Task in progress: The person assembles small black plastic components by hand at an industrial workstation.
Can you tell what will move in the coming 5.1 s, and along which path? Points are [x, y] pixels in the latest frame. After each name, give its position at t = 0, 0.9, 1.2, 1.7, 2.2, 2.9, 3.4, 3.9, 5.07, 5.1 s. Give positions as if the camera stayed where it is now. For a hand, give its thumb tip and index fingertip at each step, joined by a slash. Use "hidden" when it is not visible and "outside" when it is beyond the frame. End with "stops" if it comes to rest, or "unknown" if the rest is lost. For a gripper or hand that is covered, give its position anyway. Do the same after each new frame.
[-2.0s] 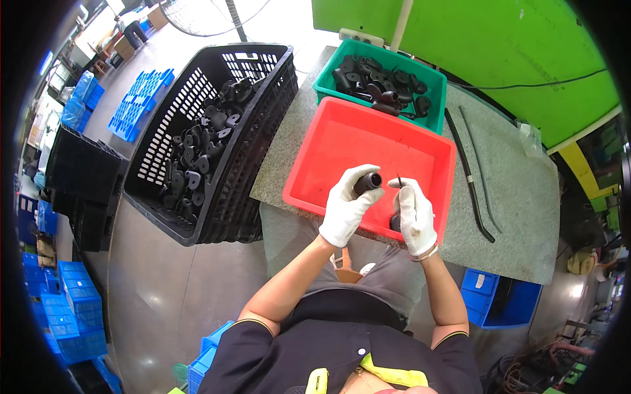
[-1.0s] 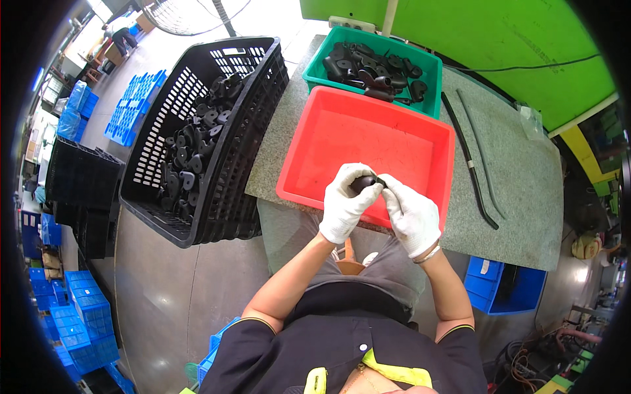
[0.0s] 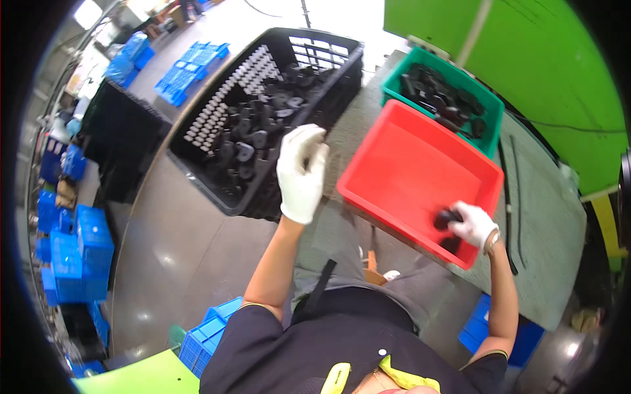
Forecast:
black plastic elbow part: [447, 218] [419, 201] [416, 203] [413, 204] [253, 130] hidden hidden hidden hidden hidden
black plastic elbow part: [451, 244] hidden hidden hidden [440, 240] [439, 202] [419, 207] stops
black trimming knife: [442, 220] [445, 212] [445, 217] [445, 224] [445, 230] [462, 212] hidden hidden [492, 224] [491, 223]
left hand: [322, 149]/[320, 134] [425, 212]/[423, 189] [424, 209]/[423, 193] [424, 207]/[423, 195] [262, 127]/[248, 115] [412, 214]/[424, 199] [424, 220]/[427, 196] [427, 215]/[428, 197] [403, 179]/[426, 195] [403, 179]/[427, 195]
right hand: [448, 227]/[451, 215] [438, 217]/[440, 201] [433, 220]/[436, 201] [430, 219]/[434, 203] [445, 241]/[447, 230] [452, 192]/[447, 192] [449, 211]/[444, 200] [436, 225]/[437, 205] [489, 226]/[495, 226] [489, 226]/[495, 227]

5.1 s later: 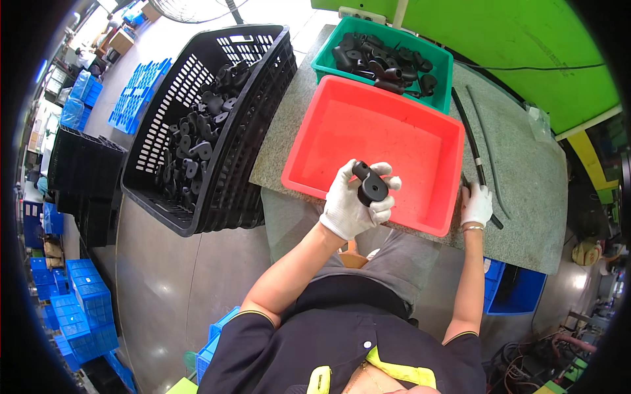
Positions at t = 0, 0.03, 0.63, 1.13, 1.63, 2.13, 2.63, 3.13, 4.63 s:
black plastic elbow part: [371, 185] [372, 185] [176, 145] hidden hidden hidden hidden hidden hidden
black trimming knife: [466, 184] [466, 184] [473, 200] stops
black molded plastic sprue: hidden hidden [389, 84] [382, 68] [362, 138] [388, 142] [401, 151] [397, 148] [511, 150]
left hand: [354, 157]/[381, 169] [354, 156]/[383, 169] [188, 137]/[173, 130] [282, 129]/[279, 113] [342, 98]/[353, 99] [367, 135]/[367, 102] [405, 165]/[401, 106] [355, 145]/[357, 132] [399, 188]/[394, 167]
right hand: [465, 186]/[471, 186] [465, 187]/[472, 187] [421, 107]/[422, 99] [420, 78]/[419, 75] [405, 191]/[398, 172] [408, 154]/[403, 151] [420, 154]/[414, 153] [408, 162]/[407, 162] [500, 160]/[503, 162]

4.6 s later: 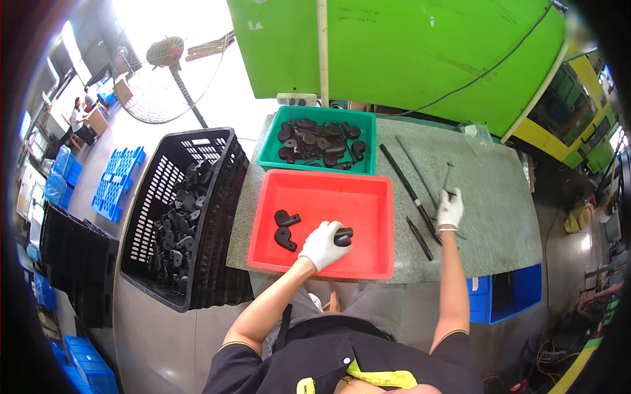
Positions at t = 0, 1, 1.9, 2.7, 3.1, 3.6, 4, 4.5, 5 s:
black molded plastic sprue: [447, 180] [457, 196] stops
black molded plastic sprue: hidden [338, 134] [316, 225] [342, 209] [435, 186] [436, 195] stops
black molded plastic sprue: hidden hidden hidden hidden hidden hidden [315, 143] [307, 223] [316, 222]
black plastic elbow part: [342, 236] [311, 237] hidden hidden hidden hidden hidden hidden hidden
left hand: [350, 248]/[343, 231] [321, 249]/[309, 244] [320, 231]/[310, 209] [348, 246]/[347, 233] [344, 251]/[334, 231] [336, 247]/[325, 238] [338, 245]/[327, 234] [339, 240]/[309, 201] [312, 226]/[303, 212]
right hand: [443, 191]/[447, 191] [350, 131]/[357, 136] [341, 225]/[337, 223] [341, 212]/[335, 214] [439, 195]/[444, 192] [339, 131]/[346, 122] [323, 124]/[329, 123] [339, 218]/[337, 218] [349, 214]/[348, 216]

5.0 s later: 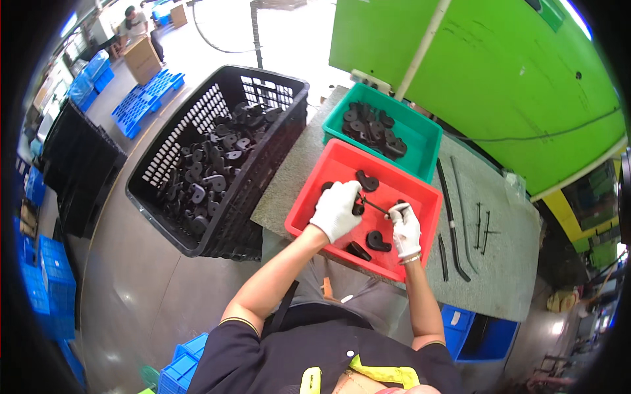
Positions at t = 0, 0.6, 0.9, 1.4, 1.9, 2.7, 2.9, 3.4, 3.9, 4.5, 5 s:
black molded plastic sprue: [377, 207] [422, 203] [423, 199] [472, 227] stops
black molded plastic sprue: hidden hidden hidden hidden [379, 137] [402, 157] [380, 187] [377, 193] [382, 199] [410, 202] [430, 194]
left hand: [359, 209]/[357, 192] [389, 229]/[391, 204] [387, 230]/[378, 229] [360, 232]/[360, 217] [363, 231]/[355, 228] [367, 225]/[358, 195] [382, 204]/[345, 162] [374, 200]/[363, 173] [386, 215]/[376, 179] [363, 209]/[352, 185] [396, 224]/[387, 204]
right hand: [393, 210]/[392, 212] [429, 204]/[419, 200] [429, 202]/[423, 198] [476, 232]/[480, 232] [381, 143]/[388, 144] [415, 145]/[415, 148] [400, 182]/[399, 182] [383, 201]/[382, 191] [387, 199]/[384, 198] [416, 193]/[409, 196] [439, 195]/[425, 194]

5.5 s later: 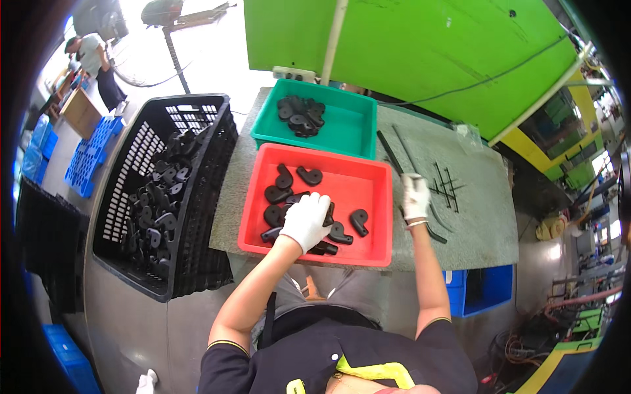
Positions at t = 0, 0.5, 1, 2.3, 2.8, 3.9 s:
black molded plastic sprue: hidden hidden [313, 115] [319, 129] [322, 127] [333, 193]
left hand: [328, 224]/[325, 206] [338, 210]/[328, 199] [332, 201]/[323, 198] [325, 203]/[315, 204] [324, 204]/[317, 202] [336, 210]/[321, 173]
right hand: [405, 176]/[405, 177] [432, 158]/[442, 155] [318, 112]/[322, 107] [320, 119]/[324, 117] [323, 121]/[332, 116] [338, 195]/[333, 193]

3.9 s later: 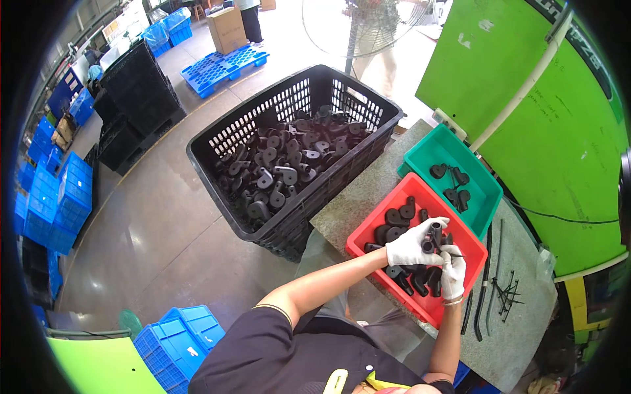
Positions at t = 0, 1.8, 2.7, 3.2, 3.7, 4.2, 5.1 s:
black molded plastic sprue: [443, 248] [437, 275] [485, 254] [478, 246] [536, 268] [527, 296] [538, 287]
left hand: [442, 264]/[447, 227] [434, 263]/[435, 249] [434, 277]/[444, 230] [428, 266]/[430, 240] [419, 269]/[430, 251] [415, 264]/[431, 240] [423, 264]/[431, 241]
right hand: [443, 252]/[440, 248] [449, 261]/[445, 264] [461, 260]/[453, 260] [459, 240]/[449, 236] [495, 273]/[495, 273] [512, 306]/[515, 309] [501, 311]/[506, 313]

